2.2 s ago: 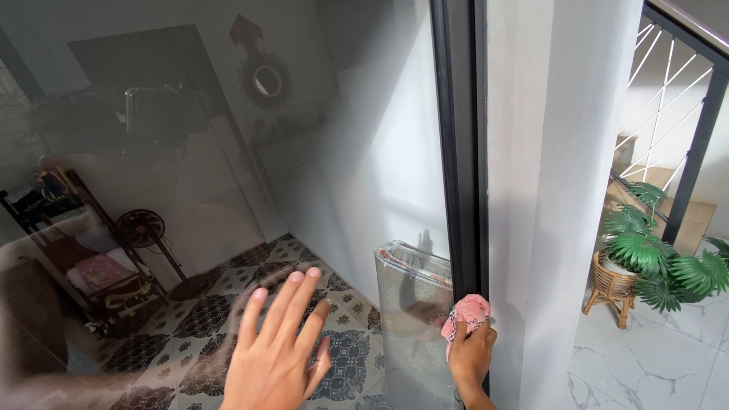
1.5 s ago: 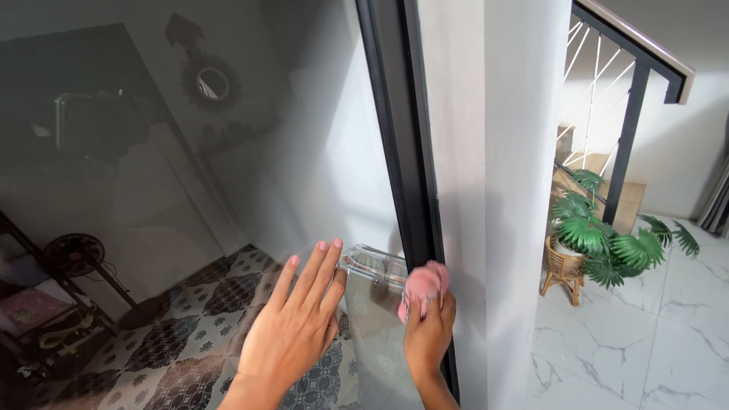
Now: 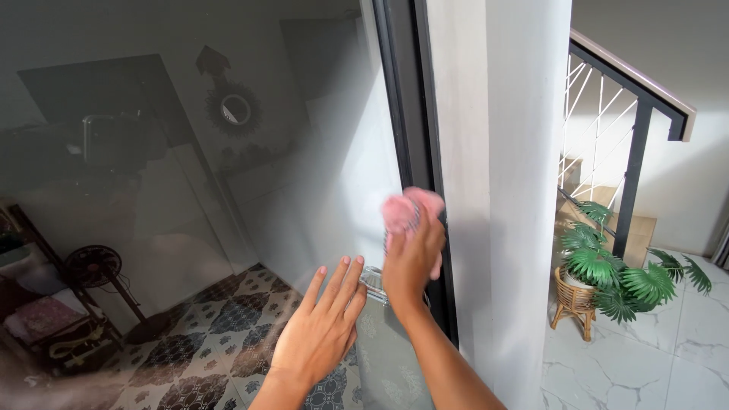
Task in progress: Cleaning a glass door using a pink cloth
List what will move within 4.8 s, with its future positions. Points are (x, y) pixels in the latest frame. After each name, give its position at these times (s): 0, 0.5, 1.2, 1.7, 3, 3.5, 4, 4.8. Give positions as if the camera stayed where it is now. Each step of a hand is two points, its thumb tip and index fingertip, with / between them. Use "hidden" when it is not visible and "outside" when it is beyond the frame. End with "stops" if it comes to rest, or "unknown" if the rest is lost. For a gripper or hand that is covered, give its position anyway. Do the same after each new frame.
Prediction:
pink cloth with checkered trim: (412, 218) (388, 205) (362, 140) (360, 118) outside outside outside outside
left hand: (356, 321)/(360, 284) (215, 300)/(204, 266) (222, 290)/(193, 230) (79, 341)/(66, 286) (87, 332)/(12, 255) outside outside outside
right hand: (404, 235)/(416, 211) (369, 219)/(393, 194) (335, 155)/(369, 132) (339, 144)/(359, 120) outside outside outside unknown

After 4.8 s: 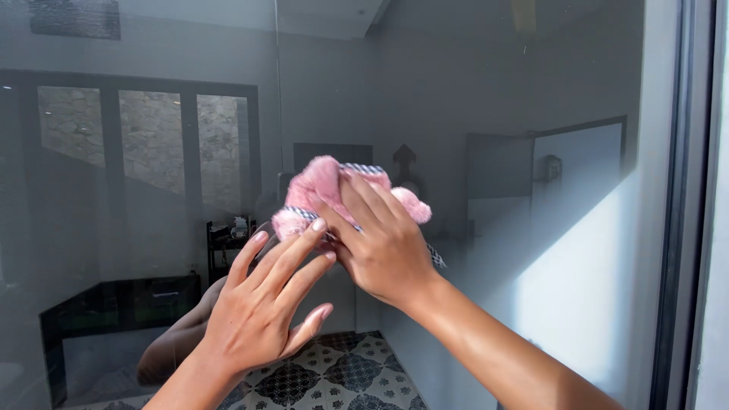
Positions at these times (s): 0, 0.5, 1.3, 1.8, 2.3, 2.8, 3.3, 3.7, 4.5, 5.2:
pink cloth with checkered trim: (339, 200) (455, 106) (431, 121) (121, 217) (386, 117) (215, 250) (147, 112) (136, 250) outside outside
left hand: (331, 307)/(333, 260) (249, 321)/(249, 264) (105, 327)/(94, 262) (106, 336)/(82, 264) (118, 324)/(96, 254) (68, 352)/(65, 285) outside outside outside outside
right hand: (339, 230)/(317, 193) (436, 127)/(460, 87) (410, 147)/(436, 117) (115, 253)/(79, 210) (367, 145)/(392, 107) (220, 285)/(182, 244) (153, 149)/(131, 84) (145, 280)/(118, 231) outside outside

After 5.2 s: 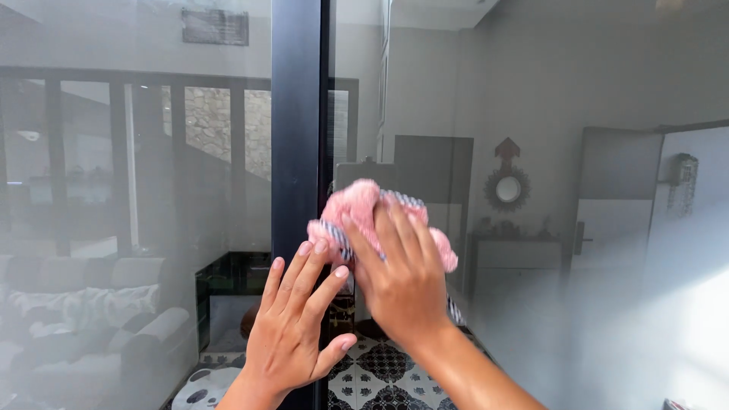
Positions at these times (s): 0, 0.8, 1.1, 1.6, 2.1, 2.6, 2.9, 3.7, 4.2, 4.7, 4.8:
pink cloth with checkered trim: (370, 224) (502, 255) (416, 374) (438, 280) (325, 170) (298, 335) outside (285, 293) (251, 408) (264, 310) (257, 253)
left hand: (353, 336)/(344, 271) (362, 333)/(356, 273) (362, 325)/(350, 271) (342, 319)/(332, 265) (235, 325)/(238, 268) (215, 340)/(222, 287) (214, 339)/(221, 285) (198, 344)/(207, 287) (196, 350)/(208, 290) (145, 346)/(164, 300) (101, 340)/(122, 292)
right hand: (358, 253)/(344, 215) (485, 295)/(493, 257) (404, 390)/(396, 367) (438, 304)/(419, 280) (354, 209)/(307, 166) (296, 360)/(278, 328) outside (284, 322)/(271, 286) outside/(240, 407) (249, 333)/(272, 304) (238, 279)/(262, 251)

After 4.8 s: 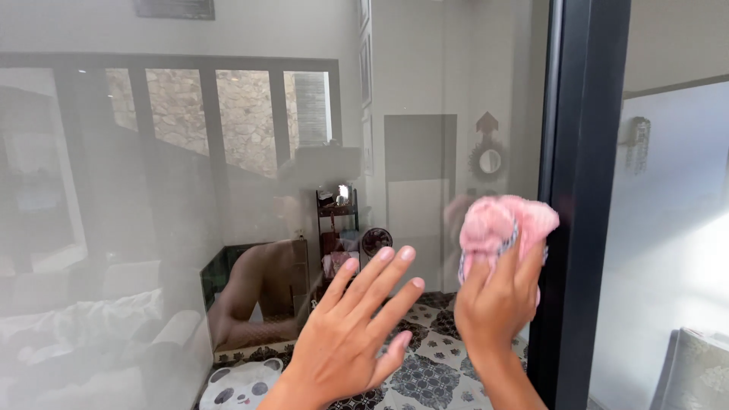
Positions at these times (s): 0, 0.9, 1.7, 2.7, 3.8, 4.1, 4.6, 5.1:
pink cloth with checkered trim: (505, 230) (507, 171) (326, 188) (271, 224) (463, 135) (193, 97) (254, 213) outside
left hand: (408, 332)/(421, 282) (159, 291)/(144, 240) (133, 322)/(88, 249) (133, 328)/(81, 256) (121, 344)/(83, 267) (77, 362)/(62, 280) outside outside
right hand: (483, 258)/(511, 227) (483, 197)/(497, 195) (316, 224)/(327, 179) (279, 261)/(264, 209) (421, 158)/(469, 137) (161, 158)/(174, 84) (254, 251)/(246, 204) outside

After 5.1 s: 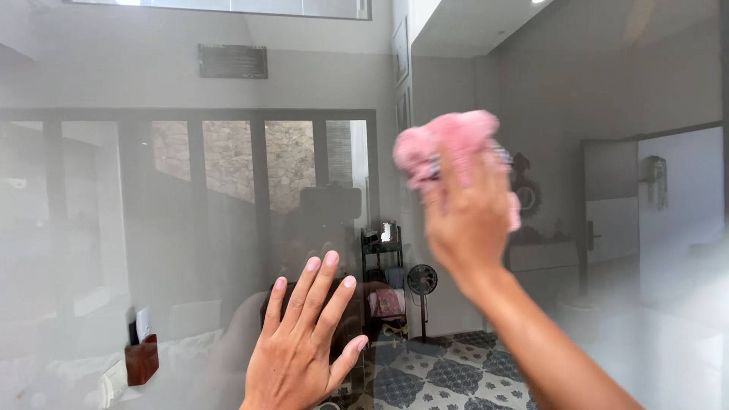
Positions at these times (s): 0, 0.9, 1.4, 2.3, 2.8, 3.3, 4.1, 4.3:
pink cloth with checkered trim: (453, 151) (362, 139) (472, 191) (386, 249) (471, 134) (345, 247) (184, 291) (309, 181)
left hand: (365, 335)/(352, 278) (289, 328)/(261, 268) (295, 341)/(272, 277) (272, 329)/(239, 266) (275, 338)/(254, 271) (55, 380)/(21, 326) (4, 404)/outside outside
right hand: (432, 183)/(446, 143) (349, 175)/(355, 122) (461, 220)/(468, 179) (375, 289)/(367, 241) (454, 160)/(476, 123) (333, 281)/(339, 237) (185, 321)/(168, 286) (304, 212)/(306, 170)

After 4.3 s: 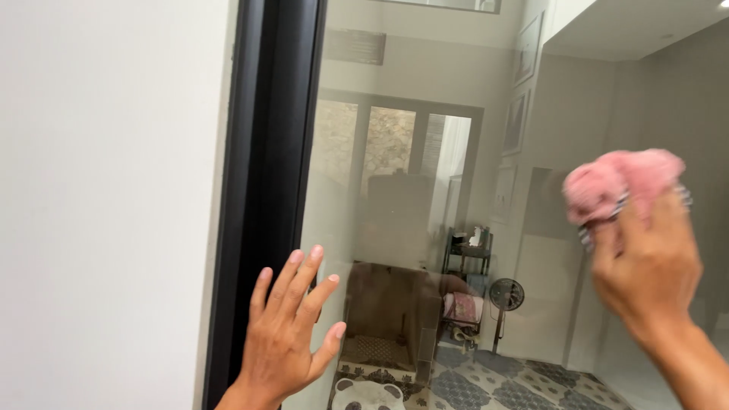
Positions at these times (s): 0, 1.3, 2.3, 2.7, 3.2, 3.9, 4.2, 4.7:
pink cloth with checkered trim: (623, 188) (348, 201) outside (302, 231) (334, 152) outside (277, 114) (272, 247)
left hand: (341, 321)/(336, 280) (338, 337)/(323, 283) (307, 342)/(304, 281) (317, 359)/(308, 291) (247, 387)/(245, 319) (228, 345)/(238, 316) (225, 363)/(232, 327) (247, 387)/(242, 316)
right hand: (605, 217)/(621, 177) (326, 230)/(327, 194) (317, 1)/outside (300, 256)/(287, 226) (337, 183)/(337, 149) outside (256, 136)/(277, 133) (264, 265)/(276, 253)

